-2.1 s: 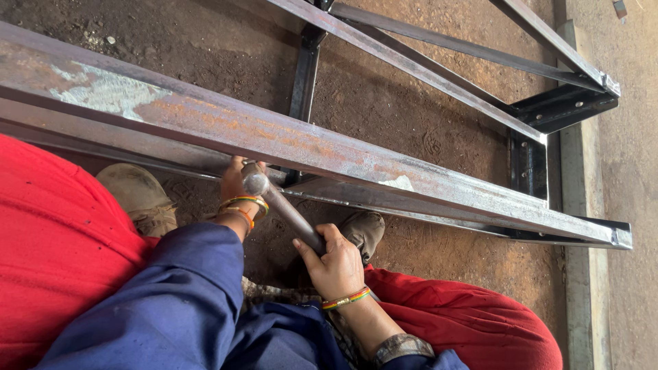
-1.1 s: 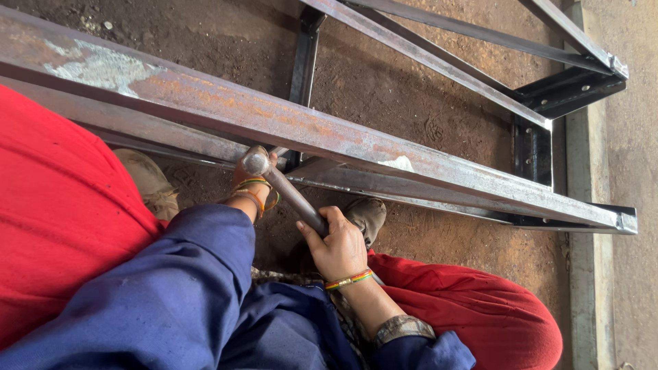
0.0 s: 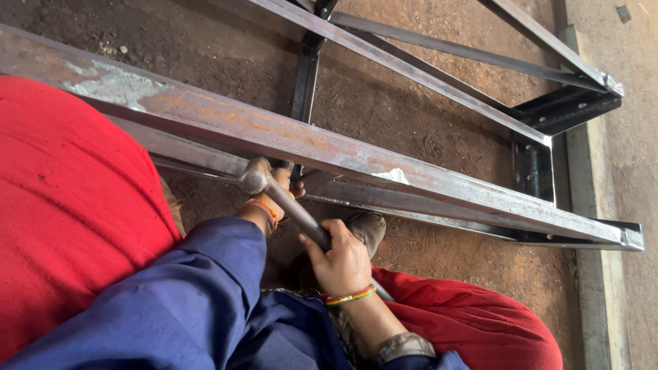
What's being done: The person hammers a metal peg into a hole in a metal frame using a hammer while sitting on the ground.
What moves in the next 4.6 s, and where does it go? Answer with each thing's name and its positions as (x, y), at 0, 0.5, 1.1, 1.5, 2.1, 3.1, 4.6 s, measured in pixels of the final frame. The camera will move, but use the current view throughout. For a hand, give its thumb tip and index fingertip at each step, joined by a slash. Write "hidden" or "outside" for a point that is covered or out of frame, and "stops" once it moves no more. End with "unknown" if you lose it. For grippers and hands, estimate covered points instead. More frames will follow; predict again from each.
metal hammer: (302, 219) (345, 208) (351, 225) (339, 209) (340, 218) stops
short steel peg: (282, 166) (287, 171) (293, 177) (289, 176) (284, 173) (292, 174) (290, 175)
left hand: (285, 167)/(287, 172) (294, 172)/(296, 181) (287, 149)/(293, 160) (284, 151)/(289, 159) (286, 154)/(290, 165) (295, 167)/(293, 166) (289, 181)/(280, 185)
right hand: (301, 237)/(322, 228) (351, 223)/(365, 210) (365, 233)/(372, 218) (346, 219)/(359, 207) (343, 230)/(358, 225) (341, 235)/(358, 231) (345, 229)/(352, 219)

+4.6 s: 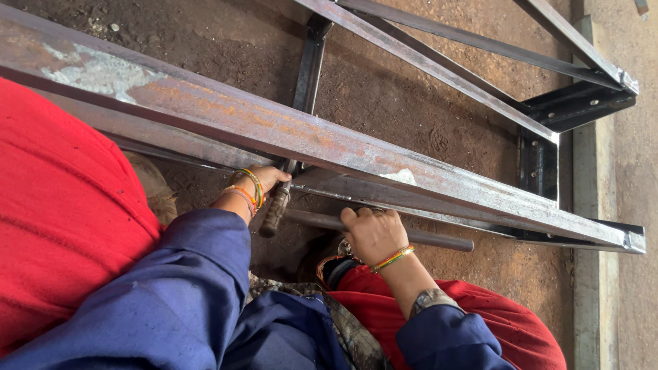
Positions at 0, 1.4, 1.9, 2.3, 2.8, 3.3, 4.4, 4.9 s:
metal hammer: (335, 223) (335, 225) (338, 237) (341, 236) (341, 233) (340, 225) (345, 223) (350, 232)
short steel peg: (289, 170) (289, 170) (288, 173) (290, 175) (287, 174) (289, 173) (295, 172) (330, 190)
left hand: (287, 176)/(279, 180) (289, 173)/(282, 175) (291, 173)/(288, 179) (292, 175)/(288, 180) (290, 173)/(290, 177) (287, 177)/(279, 183) (294, 180)/(289, 183) (265, 147)/(263, 151)
right hand: (344, 233)/(351, 223) (351, 233)/(354, 224) (356, 241)/(356, 232) (355, 241)/(359, 231) (357, 235)/(358, 223) (355, 232)/(357, 220) (360, 233)/(363, 221) (369, 230)/(366, 209)

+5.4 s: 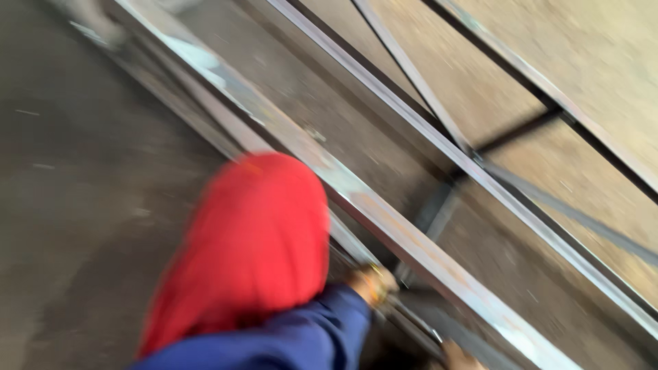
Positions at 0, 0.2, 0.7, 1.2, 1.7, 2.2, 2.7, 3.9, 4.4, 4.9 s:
metal hammer: (416, 347) (419, 368) outside outside outside outside outside outside (562, 276) (521, 258)
short steel peg: (399, 281) (386, 278) (388, 299) (394, 287) (400, 275) (407, 263) (401, 261) (434, 276) stops
left hand: (382, 271)/(378, 275) (382, 290)/(377, 295) (389, 300)/(373, 301) (386, 285)/(376, 284) (390, 285)/(381, 288) (402, 264)/(397, 273) (412, 269)/(400, 259) (434, 287)/(426, 272) stops
right hand: (423, 368)/(426, 352) outside/(431, 369) outside outside outside outside outside outside (567, 305)/(580, 305) (518, 277)/(525, 268)

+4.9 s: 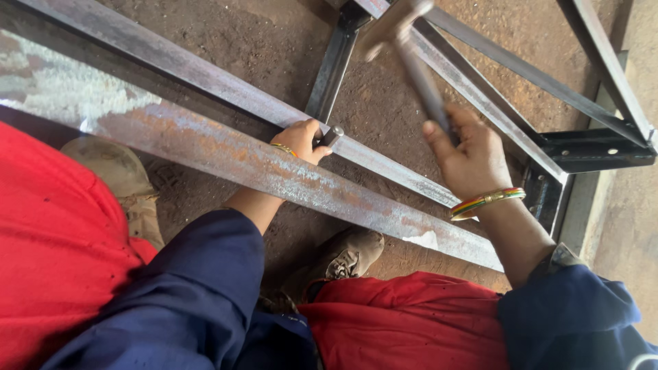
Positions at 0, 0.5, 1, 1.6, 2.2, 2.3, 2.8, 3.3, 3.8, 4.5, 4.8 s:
metal hammer: (429, 98) (450, 97) (437, 114) (423, 133) (411, 144) (440, 114) (441, 117) (428, 116) (454, 82) (399, 135) (407, 118)
short steel peg: (327, 141) (332, 156) (333, 159) (321, 146) (325, 145) (329, 142) (317, 136) (318, 141) (321, 140) (320, 142) (325, 139)
left hand: (329, 150)/(315, 135) (320, 156)/(313, 149) (327, 175)/(314, 155) (317, 164)/(310, 161) (316, 161)/(309, 155) (315, 161)/(308, 156) (314, 160)/(306, 152) (313, 156)/(305, 148) stops
right hand: (421, 128)/(434, 110) (439, 127)/(447, 121) (439, 142)/(444, 134) (426, 156)/(434, 145) (419, 163)/(427, 158) (443, 137)/(444, 139) (439, 139)/(445, 137) (434, 142)/(436, 134) (434, 107)/(436, 107) (403, 152)/(412, 148) (412, 142)/(420, 138)

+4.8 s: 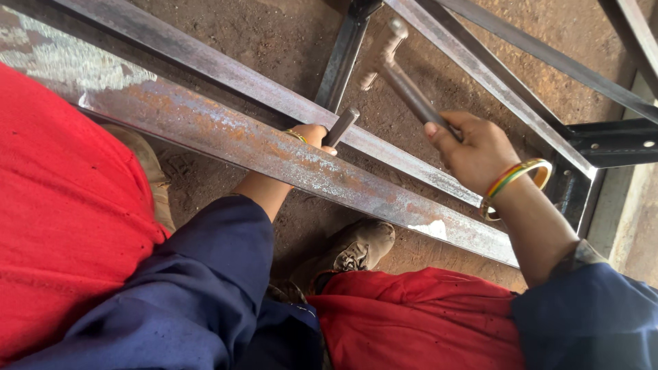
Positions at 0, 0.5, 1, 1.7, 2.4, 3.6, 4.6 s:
metal hammer: (423, 107) (403, 135) (419, 122) (444, 103) (438, 104) (431, 114) (433, 101)
short steel peg: (338, 131) (339, 142) (337, 137) (327, 129) (324, 129) (331, 124) (335, 125)
left hand: (327, 147)/(319, 135) (326, 150)/(317, 136) (326, 149)/(318, 134) (326, 142)/(317, 124) (327, 141)/(318, 120) (324, 137)/(328, 118) (335, 140)/(318, 128)
right hand: (427, 131)/(435, 128) (410, 147)/(416, 143) (429, 144)/(434, 132) (448, 124)/(455, 114) (445, 129)/(457, 115) (437, 139)/(449, 126) (438, 128)/(443, 119)

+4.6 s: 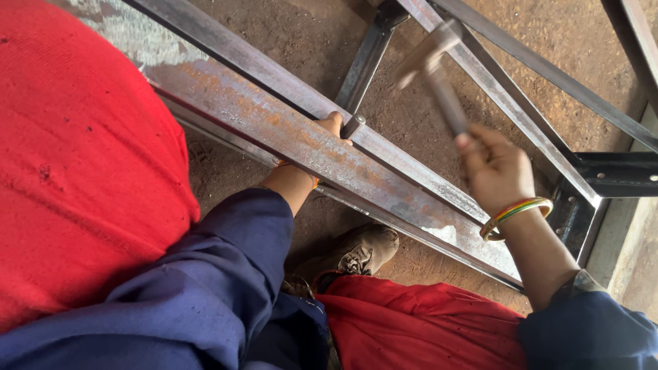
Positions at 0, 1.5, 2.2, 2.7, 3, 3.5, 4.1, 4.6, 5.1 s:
metal hammer: (452, 111) (446, 114) (447, 118) (444, 116) (443, 114) (388, 129) (411, 107) (426, 104) (421, 96)
left hand: (350, 143)/(334, 130) (328, 130)/(321, 140) (334, 145)/(320, 138) (314, 171)/(304, 166) (309, 160)/(300, 160) (322, 157)/(318, 158) (319, 162)/(316, 161) (316, 164)/(309, 166) (311, 155)/(302, 158)
right hand: (457, 137)/(460, 130) (455, 139)/(459, 136) (455, 143)/(462, 138) (453, 143)/(459, 138) (452, 141)/(458, 136) (400, 149)/(401, 135) (424, 129)/(426, 105) (440, 132)/(445, 110) (437, 132)/(438, 107)

